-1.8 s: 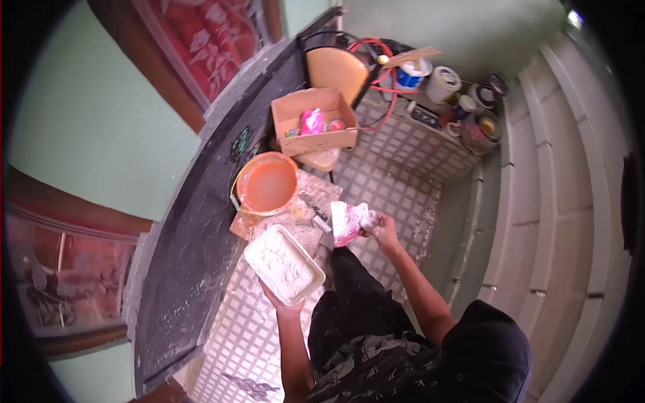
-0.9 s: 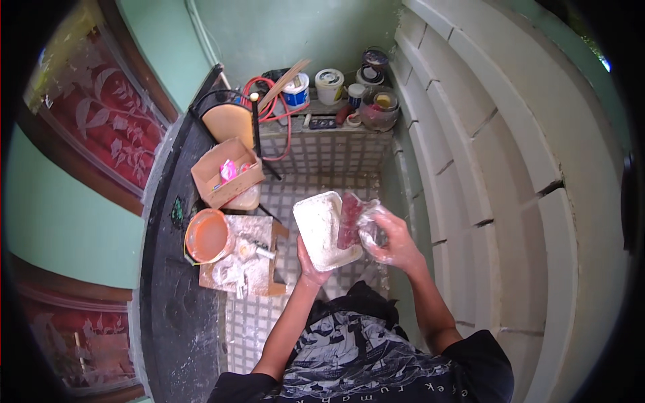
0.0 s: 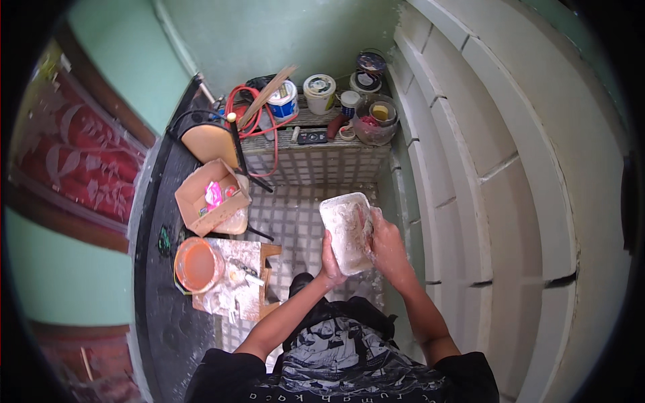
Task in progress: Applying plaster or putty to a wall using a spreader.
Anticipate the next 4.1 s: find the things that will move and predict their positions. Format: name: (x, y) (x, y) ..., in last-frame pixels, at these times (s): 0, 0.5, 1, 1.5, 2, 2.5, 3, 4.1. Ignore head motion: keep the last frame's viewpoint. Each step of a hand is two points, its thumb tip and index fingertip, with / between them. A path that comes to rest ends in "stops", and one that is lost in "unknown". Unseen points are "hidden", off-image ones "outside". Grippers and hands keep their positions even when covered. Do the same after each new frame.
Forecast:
white rectangular putty tray: (349, 233) (334, 213) (338, 208) (374, 204) (382, 206) (365, 210) (359, 214) (351, 217)
red putty-smeared spreader: (363, 230) (321, 214) (357, 200) (373, 201) (392, 201) (392, 202) (356, 210) (368, 211)
left hand: (321, 231)/(349, 219) (309, 206)/(336, 200) (314, 197)/(349, 194) (350, 198)/(372, 190) (361, 201)/(383, 194) (340, 202)/(370, 195) (332, 208)/(358, 198) (327, 207)/(357, 200)
right hand: (370, 234)/(369, 215) (327, 225)/(335, 201) (360, 214)/(369, 190) (380, 211)/(389, 187) (393, 210)/(398, 187) (391, 211)/(401, 190) (359, 222)/(366, 199) (374, 220)/(379, 198)

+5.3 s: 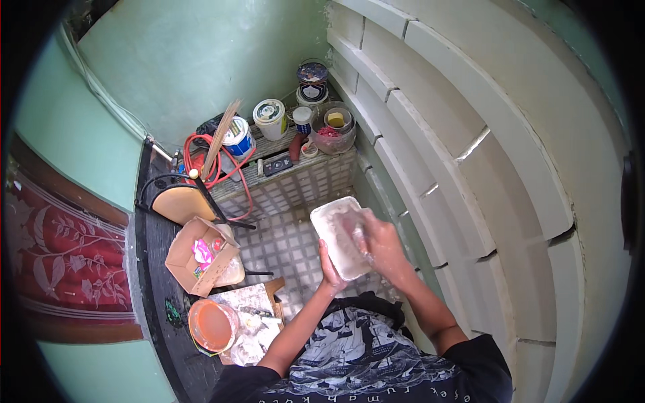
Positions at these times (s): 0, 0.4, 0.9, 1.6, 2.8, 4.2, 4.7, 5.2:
white rectangular putty tray: (344, 238) (343, 235) (349, 240) (347, 238) (371, 227) (335, 241) stops
red putty-smeared spreader: (354, 229) (347, 233) (360, 235) (368, 224) (378, 221) (351, 226) (344, 224) (345, 227)
left hand: (317, 239)/(341, 221) (319, 240)/(343, 222) (324, 241)/(349, 224) (321, 239)/(348, 223) (353, 234)/(367, 218) (308, 245)/(334, 223) stops
right hand: (361, 236)/(359, 215) (360, 241)/(360, 217) (368, 246)/(370, 221) (374, 235)/(376, 213) (383, 231)/(379, 207) (355, 238)/(355, 215) stops

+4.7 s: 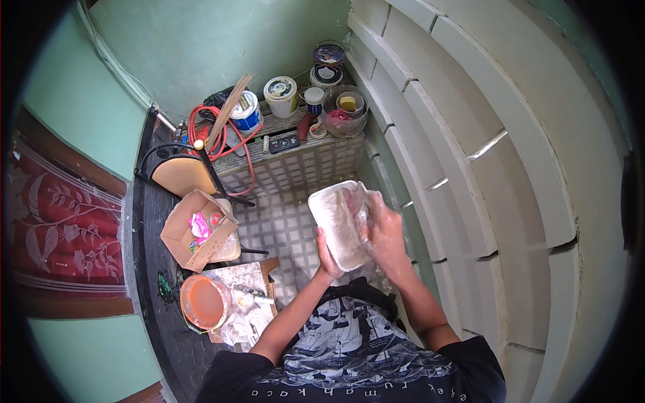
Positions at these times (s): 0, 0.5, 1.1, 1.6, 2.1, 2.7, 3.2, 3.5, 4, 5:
white rectangular putty tray: (341, 226) (341, 222) (340, 220) (338, 220) (339, 219) (337, 223) (340, 218) (341, 223) (354, 223) (364, 223)
red putty-smeared spreader: (357, 208) (357, 210) (346, 218) (341, 221) (346, 217) (364, 206) (341, 220) (365, 206) (371, 207) (387, 200)
left hand: (317, 227)/(343, 207) (317, 224)/(342, 204) (313, 225)/(338, 205) (312, 226)/(335, 205) (316, 227)/(337, 204) (312, 227)/(341, 205) (317, 226)/(333, 204) (318, 227)/(344, 206) (332, 229)/(355, 207) (342, 233)/(359, 205)
right hand: (361, 222)/(365, 197) (366, 224)/(365, 200) (356, 227)/(357, 204) (352, 235)/(353, 208) (355, 230)/(357, 204) (369, 215)/(372, 191) (349, 232)/(352, 205) (371, 218)/(373, 196) (376, 216)/(378, 194) (392, 211)/(389, 192)

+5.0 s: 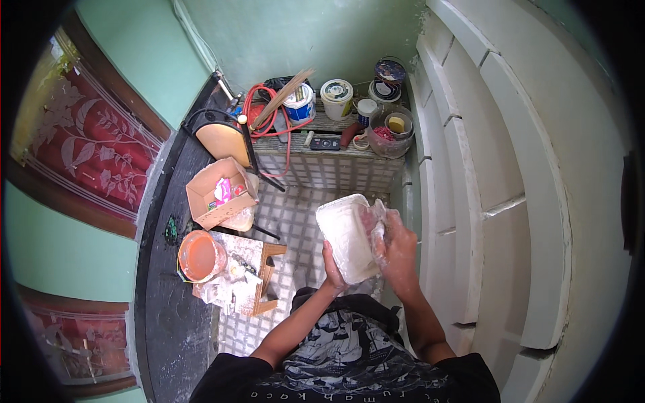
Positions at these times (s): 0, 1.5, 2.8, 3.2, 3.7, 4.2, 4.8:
white rectangular putty tray: (349, 239) (296, 223) (381, 209) (387, 203) (382, 194) (366, 187) (355, 180)
red putty-smeared spreader: (373, 224) (307, 215) (389, 204) (400, 195) (390, 184) (362, 179) (354, 168)
left hand: (322, 239)/(352, 221) (271, 216)/(308, 210) (355, 202)/(380, 196) (364, 198)/(389, 192) (359, 186)/(386, 184) (341, 179)/(367, 175) (330, 173)/(355, 167)
right hand: (374, 237)/(378, 218) (306, 235)/(316, 215) (392, 220)/(404, 199) (403, 211)/(413, 190) (393, 199)/(405, 180) (366, 196)/(378, 175) (353, 185)/(368, 165)

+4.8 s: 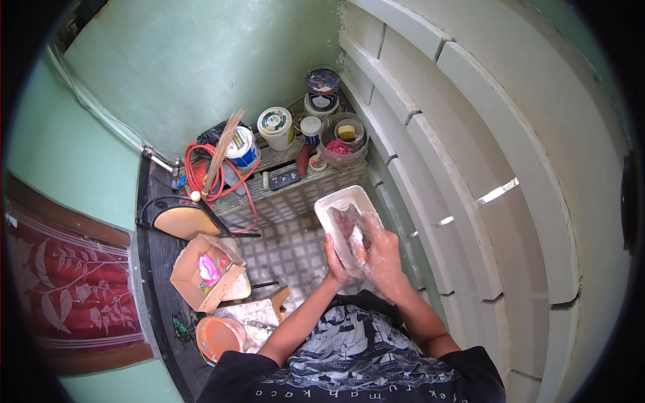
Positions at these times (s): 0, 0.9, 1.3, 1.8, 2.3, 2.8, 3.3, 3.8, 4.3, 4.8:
red putty-smeared spreader: (350, 226) (352, 221) (355, 214) (348, 222) (356, 217) (363, 211) (357, 218) (343, 226) (339, 236) (352, 225)
right hand: (357, 243)/(362, 216) (361, 233)/(364, 208) (360, 228)/(362, 206) (359, 234)/(360, 213) (365, 229)/(366, 207) (366, 225)/(370, 202) (364, 231)/(364, 208) (349, 241)/(350, 217) (347, 249)/(352, 223) (359, 238)/(366, 213)

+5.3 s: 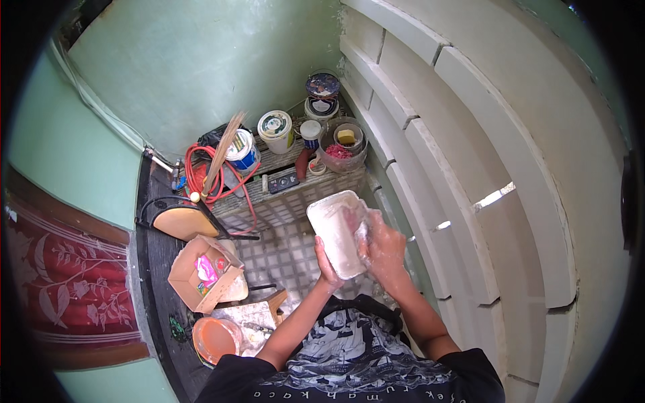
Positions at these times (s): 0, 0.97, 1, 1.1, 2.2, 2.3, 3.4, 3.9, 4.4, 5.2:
white rectangular putty tray: (341, 235) (332, 234) (332, 233) (331, 234) (331, 231) (328, 230) (333, 233) (345, 235) (352, 237) (358, 240)
red putty-smeared spreader: (356, 223) (347, 228) (352, 224) (358, 219) (341, 227) (334, 232) (335, 228) (347, 226) (374, 225) (372, 227)
left hand: (313, 236)/(341, 219) (306, 242)/(331, 219) (307, 242)/(331, 221) (306, 243)/(332, 221) (305, 240)/(328, 217) (305, 240)/(327, 216) (306, 241)/(329, 218) (319, 242)/(339, 219) (326, 245)/(350, 223) (331, 250)/(349, 223)
right hand: (362, 237)/(367, 214) (357, 242)/(359, 217) (359, 240)/(362, 215) (363, 237)/(367, 212) (350, 241)/(351, 217) (346, 244)/(349, 218) (349, 238)/(350, 217) (357, 239)/(360, 215) (379, 238)/(380, 216) (381, 237)/(380, 219)

